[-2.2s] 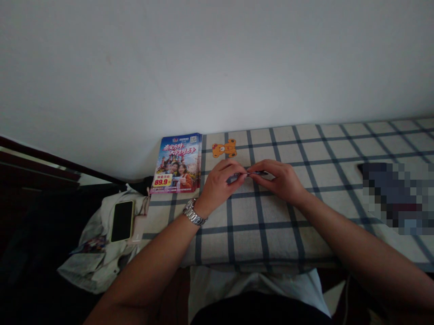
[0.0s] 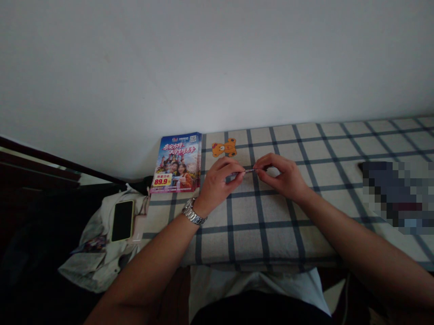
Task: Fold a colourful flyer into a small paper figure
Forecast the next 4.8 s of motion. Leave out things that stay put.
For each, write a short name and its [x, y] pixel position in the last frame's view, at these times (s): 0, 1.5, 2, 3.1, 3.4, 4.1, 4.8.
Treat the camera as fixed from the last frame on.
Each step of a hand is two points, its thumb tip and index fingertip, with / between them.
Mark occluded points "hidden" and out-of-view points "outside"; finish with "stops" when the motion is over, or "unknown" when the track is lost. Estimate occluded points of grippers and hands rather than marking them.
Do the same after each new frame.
left hand: [243, 173]/[244, 174] [242, 171]/[243, 165] [244, 172]/[244, 168] [246, 176]/[246, 171] [246, 176]/[246, 175] [244, 176]/[246, 175] [246, 178]/[248, 171]
right hand: [258, 172]/[257, 172] [257, 170]/[255, 168] [257, 174]/[256, 173] [253, 175]/[252, 171] [252, 178]/[249, 175] [251, 176]/[251, 176] [252, 172]/[253, 168]

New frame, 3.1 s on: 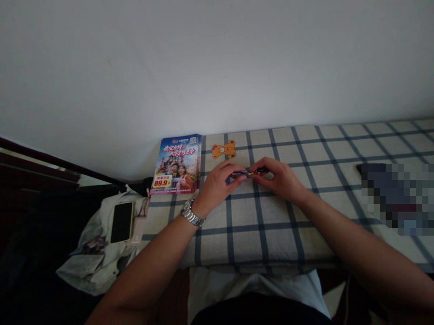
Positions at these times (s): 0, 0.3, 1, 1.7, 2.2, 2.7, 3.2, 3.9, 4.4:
right hand: [252, 177]/[251, 173] [251, 179]/[249, 176] [250, 177]/[250, 178] [251, 173]/[252, 169] [252, 174]/[251, 168] [255, 168]/[259, 167] [252, 174]/[251, 169] stops

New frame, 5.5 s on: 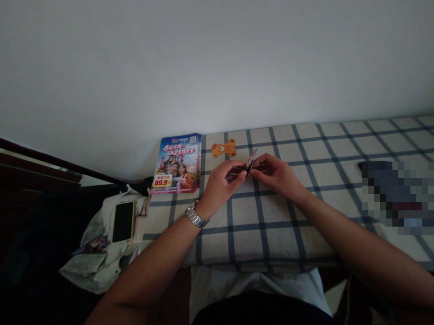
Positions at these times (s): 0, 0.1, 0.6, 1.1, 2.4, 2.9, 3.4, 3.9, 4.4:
left hand: [247, 174]/[246, 168] [247, 174]/[246, 167] [247, 173]/[245, 166] [248, 173]/[244, 166] [244, 168]/[242, 164] [243, 167]/[242, 164] [242, 167]/[242, 162] [242, 166]/[240, 162] [243, 173]/[245, 169]
right hand: [251, 172]/[254, 168] [250, 173]/[254, 168] [250, 172]/[259, 168] [252, 169]/[252, 167] [254, 169]/[255, 170] [254, 168]/[255, 170] [256, 169]/[256, 169] [256, 168]/[255, 168] [256, 167]/[255, 159]

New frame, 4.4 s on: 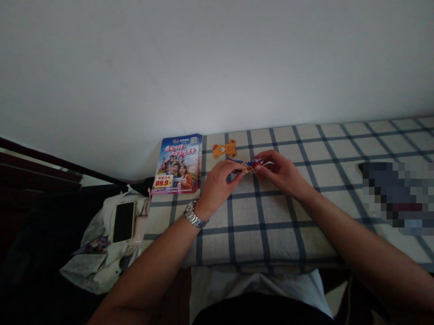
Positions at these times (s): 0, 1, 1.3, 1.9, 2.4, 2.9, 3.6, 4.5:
folded colourful flyer: [251, 167] [241, 167] [247, 172] [248, 169] [252, 167] stops
left hand: [244, 174]/[246, 170] [239, 165]/[236, 156] [246, 172]/[241, 163] [246, 174]/[245, 158] [245, 176]/[250, 161] [248, 179]/[253, 163] [248, 174]/[239, 168] [254, 179]/[250, 171]
right hand: [257, 168]/[256, 159] [254, 174]/[252, 167] [254, 170]/[255, 167] [256, 168]/[257, 165] [261, 160]/[258, 160] [259, 166]/[258, 163] [253, 172]/[256, 166] [252, 174]/[255, 170]

